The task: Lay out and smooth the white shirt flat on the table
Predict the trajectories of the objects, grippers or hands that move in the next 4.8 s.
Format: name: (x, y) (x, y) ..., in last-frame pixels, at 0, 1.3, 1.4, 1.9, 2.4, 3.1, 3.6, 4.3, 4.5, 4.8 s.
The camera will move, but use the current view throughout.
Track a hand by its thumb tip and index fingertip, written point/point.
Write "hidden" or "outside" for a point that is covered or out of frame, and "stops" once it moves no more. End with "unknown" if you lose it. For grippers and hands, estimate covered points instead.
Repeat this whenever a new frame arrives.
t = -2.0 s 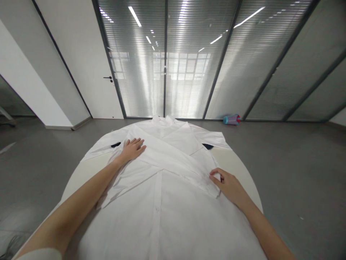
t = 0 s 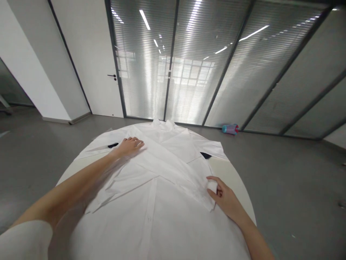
left hand: (143, 145)/(143, 142) (156, 147)/(159, 142) (164, 157)/(168, 149) (159, 155)/(164, 149) (140, 138)/(138, 130) (140, 138)/(137, 130) (163, 164)/(168, 153) (160, 159)/(165, 149) (148, 138)/(147, 129) (143, 137)/(139, 129)
right hand: (208, 188)/(206, 179) (215, 182)/(213, 179) (203, 176)/(200, 174) (168, 170)/(174, 158) (168, 170)/(175, 158) unknown

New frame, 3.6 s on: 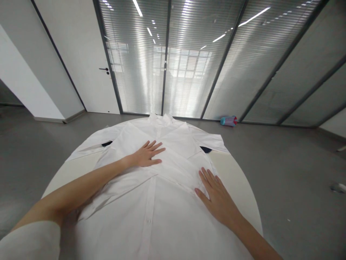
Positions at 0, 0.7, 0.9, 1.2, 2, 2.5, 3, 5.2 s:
left hand: (161, 162)/(166, 149) (158, 157)/(163, 145) (145, 134)/(143, 125) (140, 134)/(135, 126) (155, 161)/(160, 146) (153, 161)/(157, 146) (133, 150)/(136, 140) unknown
right hand: (195, 191)/(198, 172) (166, 172)/(173, 158) stops

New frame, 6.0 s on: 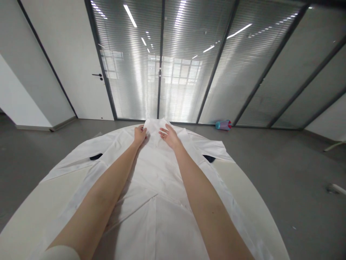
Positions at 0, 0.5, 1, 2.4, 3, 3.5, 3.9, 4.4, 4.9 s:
right hand: (165, 125)/(165, 126) (175, 125)/(170, 126) unknown

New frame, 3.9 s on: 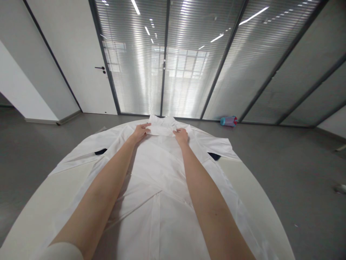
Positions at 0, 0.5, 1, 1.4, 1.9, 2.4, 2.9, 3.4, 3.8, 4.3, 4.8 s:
left hand: (151, 131)/(151, 125) (150, 130)/(150, 123) (150, 127)/(151, 126) (152, 128)/(150, 126) (151, 130)/(150, 125) (157, 129)/(157, 120) (160, 134)/(148, 122) (158, 133)/(148, 123) (150, 127)/(142, 121) (147, 133)/(148, 126) (146, 133)/(148, 126)
right hand: (173, 132)/(176, 132) (174, 131)/(174, 125) (175, 129)/(175, 128) (175, 130)/(175, 127) (174, 134)/(174, 127) (166, 130)/(166, 121) (172, 132)/(178, 126) (179, 130)/(179, 129) (175, 131)/(176, 134) (175, 133)/(177, 134) (175, 136)/(178, 134)

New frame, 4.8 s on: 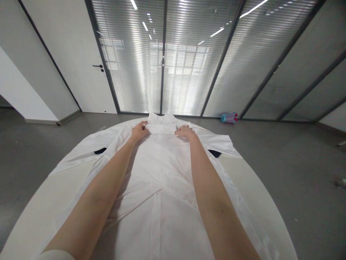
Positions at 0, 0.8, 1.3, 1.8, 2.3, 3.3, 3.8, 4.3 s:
white long-sleeved shirt: (159, 197) (159, 197) (158, 197) (159, 197) (158, 198) (158, 207) (158, 212) (156, 218)
left hand: (146, 131)/(147, 124) (155, 130)/(156, 129) (156, 133)/(156, 134) (171, 138)/(177, 132) (173, 138)/(176, 132) (202, 176)/(205, 176) outside outside
right hand: (175, 134)/(178, 132) (180, 130)/(180, 127) (173, 133)/(175, 131) (178, 133)/(178, 129) (177, 131)/(178, 128) (194, 131)/(191, 131) unknown

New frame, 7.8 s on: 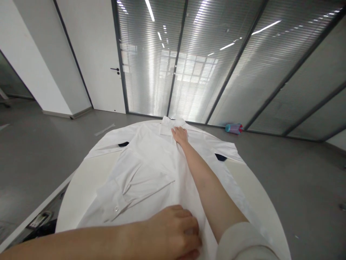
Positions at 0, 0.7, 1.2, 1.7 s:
left hand: outside/(193, 250) outside outside/(226, 233) outside/(227, 253)

